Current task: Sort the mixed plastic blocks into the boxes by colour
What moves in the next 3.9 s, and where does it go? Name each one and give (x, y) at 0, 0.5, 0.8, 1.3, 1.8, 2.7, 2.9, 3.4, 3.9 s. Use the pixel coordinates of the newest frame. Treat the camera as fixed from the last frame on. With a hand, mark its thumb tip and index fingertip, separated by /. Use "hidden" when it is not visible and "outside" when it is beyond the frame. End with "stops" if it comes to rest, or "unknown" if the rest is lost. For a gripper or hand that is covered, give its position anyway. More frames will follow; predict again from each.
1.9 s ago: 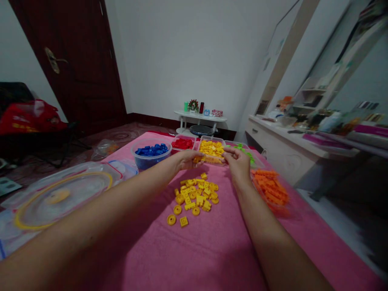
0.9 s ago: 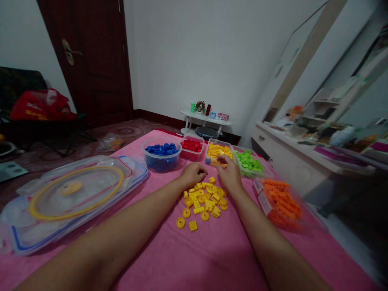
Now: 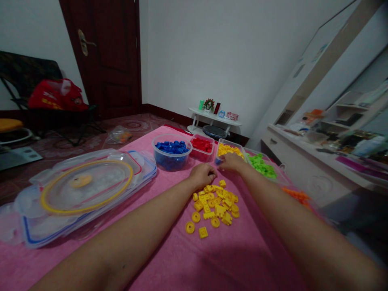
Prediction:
small blue block: (218, 162) (220, 159) (219, 160) (218, 162) (220, 162) (223, 163) (232, 153) (229, 161) (225, 172)
left hand: (213, 176)/(217, 176) (213, 176)/(216, 176) (213, 176)/(217, 176) (213, 176)/(216, 176) (213, 176)/(216, 176) (214, 176)/(216, 176) (214, 176)/(217, 176) (214, 176)/(217, 176) (216, 157)/(218, 170)
right hand: (221, 167)/(221, 163) (219, 162)/(220, 158) (221, 154)/(221, 158) (217, 154)/(219, 160) (216, 157)/(220, 157) (237, 152)/(232, 151) (229, 159)/(222, 157) (228, 159)/(221, 158) (214, 171)/(214, 172)

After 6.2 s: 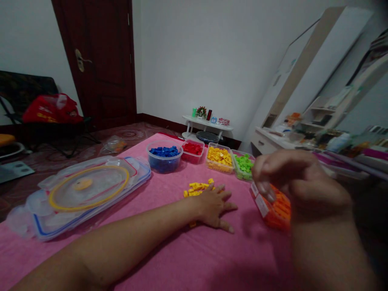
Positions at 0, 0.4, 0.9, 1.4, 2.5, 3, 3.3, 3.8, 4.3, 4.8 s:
handful of yellow blocks: hidden hidden hidden hidden hidden hidden hidden (207, 169) (194, 155) (160, 153)
left hand: (234, 233)/(239, 208) (210, 186)/(215, 189) (206, 179)/(209, 175) (202, 176)/(206, 176) (198, 175)/(202, 172) (185, 177)/(189, 175) (188, 174)/(191, 174) (207, 163)/(212, 168) (199, 147)/(201, 148) (184, 152)/(185, 150)
right hand: (298, 192)/(268, 175) (216, 175)/(213, 174) (187, 222)/(182, 209) (208, 185)/(206, 185) (212, 180)/(206, 179) (209, 187)/(201, 183) (208, 187)/(199, 185) (214, 166)/(209, 162) (215, 163)/(212, 156) (208, 182)/(200, 171)

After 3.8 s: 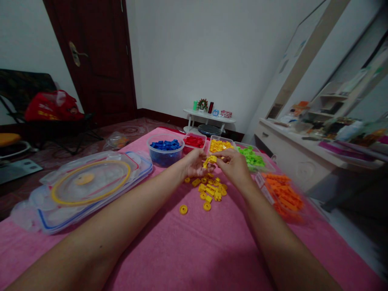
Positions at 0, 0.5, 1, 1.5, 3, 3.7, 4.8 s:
handful of yellow blocks: (209, 162) (196, 147) (161, 146) (167, 146) stops
handful of yellow blocks: hidden hidden hidden hidden (205, 156) hidden (172, 143)
left hand: (209, 155)/(215, 160) (201, 139)/(202, 140) (185, 145)/(187, 143) (200, 176)/(201, 173) (210, 147)/(213, 152) (186, 140)/(184, 139) (198, 160)/(199, 159)
right hand: (217, 158)/(211, 154) (218, 155)/(214, 148) (211, 175)/(203, 164) (206, 178)/(204, 174) (212, 158)/(213, 147) (192, 185)/(185, 173) (204, 172)/(202, 168)

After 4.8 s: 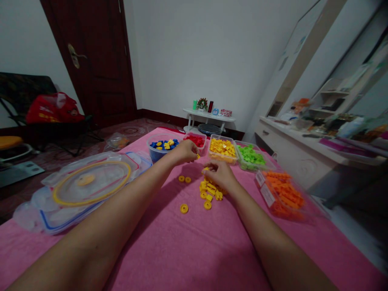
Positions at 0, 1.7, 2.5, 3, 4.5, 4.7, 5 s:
handful of yellow blocks: (198, 155) hidden (172, 145) hidden hidden hidden hidden
handful of yellow blocks: hidden hidden hidden (191, 169) hidden (204, 153) (166, 126)
right hand: (205, 171)/(202, 167) (216, 152)/(215, 149) (226, 182)/(223, 173) (222, 173)/(217, 172) (207, 159)/(208, 152) (215, 152)/(215, 150) (216, 154)/(215, 153)

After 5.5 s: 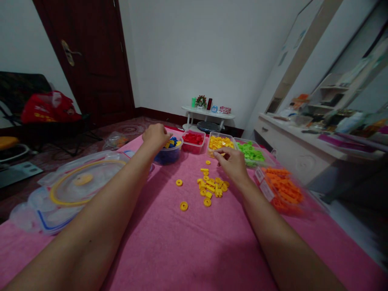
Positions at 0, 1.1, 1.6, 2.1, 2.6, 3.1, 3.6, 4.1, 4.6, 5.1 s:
small bunch of yellow blocks: hidden (170, 143) (170, 143) (165, 144) (169, 141) (215, 130) hidden hidden hidden hidden
left hand: (172, 135)/(166, 135) (219, 149)/(221, 149) (205, 165)/(208, 163) stops
right hand: (215, 153)/(213, 154) (223, 149)/(210, 153) (206, 129)/(206, 129) (166, 144)/(167, 143) (165, 136)/(167, 138) (215, 126)/(217, 129) (180, 142)/(176, 139) (180, 146)/(174, 141) unknown

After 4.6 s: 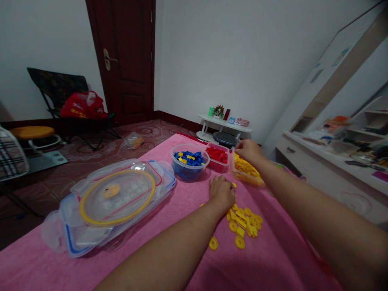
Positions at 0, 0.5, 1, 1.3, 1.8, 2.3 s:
small yellow block: (190, 158) (190, 158) (190, 158) (190, 158) (190, 158) (193, 150)

